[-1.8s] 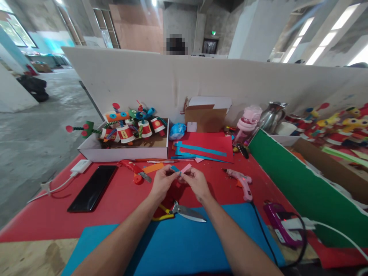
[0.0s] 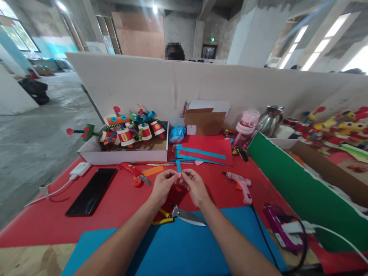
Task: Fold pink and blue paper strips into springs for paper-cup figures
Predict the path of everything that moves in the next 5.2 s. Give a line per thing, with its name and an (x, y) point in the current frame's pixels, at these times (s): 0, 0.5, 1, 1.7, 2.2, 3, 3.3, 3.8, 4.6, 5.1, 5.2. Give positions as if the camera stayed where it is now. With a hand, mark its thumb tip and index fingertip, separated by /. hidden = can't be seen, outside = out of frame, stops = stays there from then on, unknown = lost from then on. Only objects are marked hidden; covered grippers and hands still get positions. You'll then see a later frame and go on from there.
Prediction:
left hand: (182, 173)/(179, 177) (181, 171)/(182, 176) (182, 174)/(180, 178) (182, 173)/(179, 176) (175, 167)/(174, 171) (184, 174)/(180, 178) (182, 172)/(179, 176) (183, 174)/(180, 177) (182, 174)/(182, 176) (182, 173)/(177, 178) (182, 174)/(177, 178)
right hand: (181, 173)/(182, 173) (184, 171)/(183, 173) (182, 173)/(182, 174) (178, 176)/(182, 178) (183, 172)/(185, 174) (182, 173)/(182, 175) (191, 166)/(186, 173) (182, 173)/(183, 174) stops

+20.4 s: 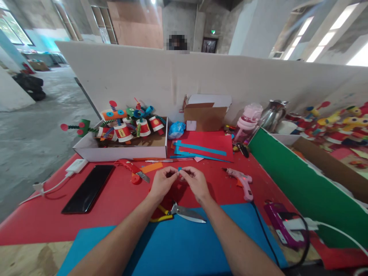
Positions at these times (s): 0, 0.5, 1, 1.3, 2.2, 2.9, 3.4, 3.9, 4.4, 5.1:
pink hot glue gun: (241, 179) (241, 179) (241, 179) (241, 179) (241, 179) (241, 179) (237, 171) (208, 179) (200, 180) (199, 181)
right hand: (181, 171)/(180, 172) (180, 171)/(182, 170) (180, 171)/(182, 171) (180, 171)/(182, 172) (191, 170)/(192, 173) (245, 189)/(247, 186) (234, 181)/(238, 180) (207, 188)/(211, 198) (200, 190)/(199, 180) (200, 190)/(198, 180)

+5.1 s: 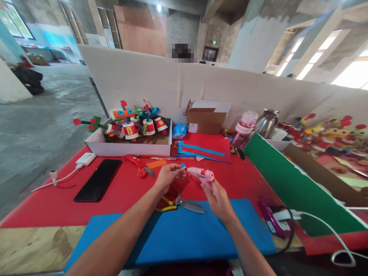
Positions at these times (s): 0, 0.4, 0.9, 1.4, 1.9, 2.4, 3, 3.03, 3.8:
pink hot glue gun: (202, 175) (202, 175) (201, 175) (205, 173) (210, 171) (232, 171) stops
right hand: (203, 183)/(200, 175) (203, 184)/(200, 173) (202, 184)/(200, 174) (205, 180)/(202, 179) (211, 177)/(208, 183) (226, 174)/(231, 180) (186, 166)/(186, 163) (185, 166)/(185, 163) (184, 169)/(186, 169)

